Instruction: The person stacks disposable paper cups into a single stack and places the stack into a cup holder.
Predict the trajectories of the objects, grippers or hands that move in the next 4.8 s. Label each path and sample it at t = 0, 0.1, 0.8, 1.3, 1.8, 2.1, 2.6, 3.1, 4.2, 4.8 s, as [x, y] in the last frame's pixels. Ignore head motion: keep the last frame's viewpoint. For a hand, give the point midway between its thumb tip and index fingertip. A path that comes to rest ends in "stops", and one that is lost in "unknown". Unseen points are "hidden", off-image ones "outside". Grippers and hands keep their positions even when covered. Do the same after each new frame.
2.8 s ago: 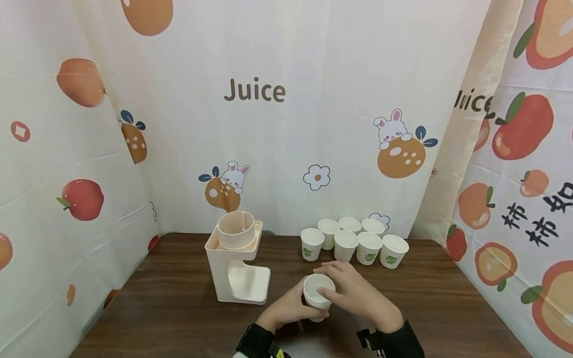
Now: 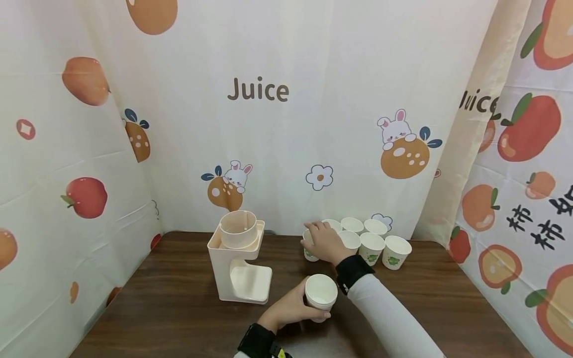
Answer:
white paper cup with green logo: [310, 248] [310, 248] [310, 248] [311, 251] [312, 255] [313, 259] [320, 262] [327, 261] [341, 262] [340, 269]
right hand: [304, 234] [304, 233] [303, 237] [302, 242] [303, 248] [302, 253] [310, 256] [320, 251] [338, 256] [334, 267]

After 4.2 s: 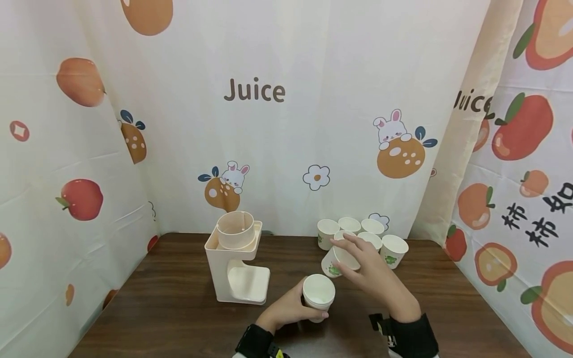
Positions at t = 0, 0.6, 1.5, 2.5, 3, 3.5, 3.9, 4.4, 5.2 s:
white paper cup with green logo: [338, 262] [337, 268] [326, 282] [318, 290] stops
right hand: [335, 255] [332, 266] [316, 281] [309, 289] [308, 295] [307, 295] [307, 295] [310, 293] [327, 271]

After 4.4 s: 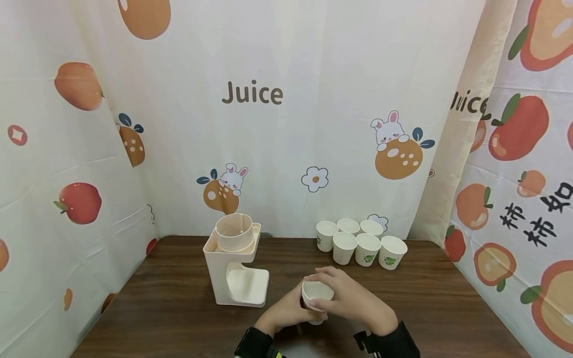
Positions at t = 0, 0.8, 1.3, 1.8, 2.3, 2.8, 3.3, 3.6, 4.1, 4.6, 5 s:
right hand: [309, 294] [327, 273] [332, 266] [337, 251] [340, 243] [337, 240] [337, 241] [336, 241] [335, 240] stops

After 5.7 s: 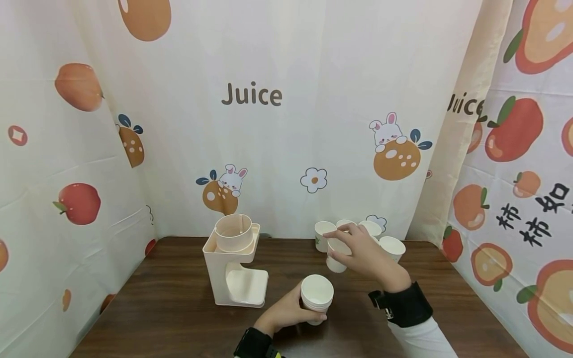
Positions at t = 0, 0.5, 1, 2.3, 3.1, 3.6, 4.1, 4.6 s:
white paper cup with green logo: [338, 256] [337, 260] [329, 269] [317, 290] [314, 295] stops
right hand: [328, 247] [326, 252] [316, 267] [307, 287] [302, 297] stops

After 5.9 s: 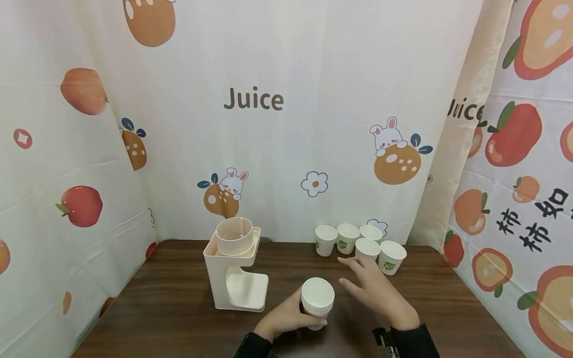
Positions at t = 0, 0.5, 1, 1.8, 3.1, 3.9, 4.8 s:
white paper cup with green logo: [366, 250] [366, 250] [362, 255] [360, 252] [360, 259] [356, 275] [355, 277]
right hand: [340, 272] [352, 260] [361, 249] [357, 243] [355, 251] [347, 270] [347, 272]

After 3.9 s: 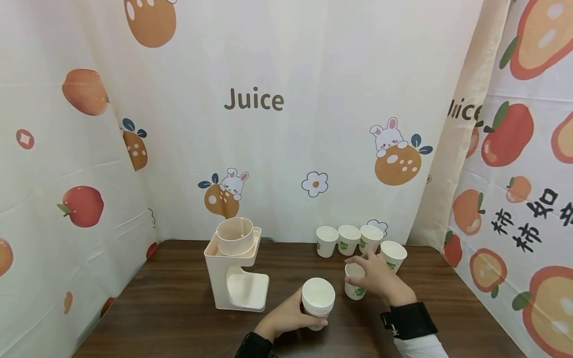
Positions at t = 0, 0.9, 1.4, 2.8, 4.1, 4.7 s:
white paper cup with green logo: [355, 281] [353, 284] [351, 281] [340, 273] [320, 289] [315, 298]
right hand: [347, 274] [347, 276] [343, 271] [335, 274] [308, 291] [306, 298]

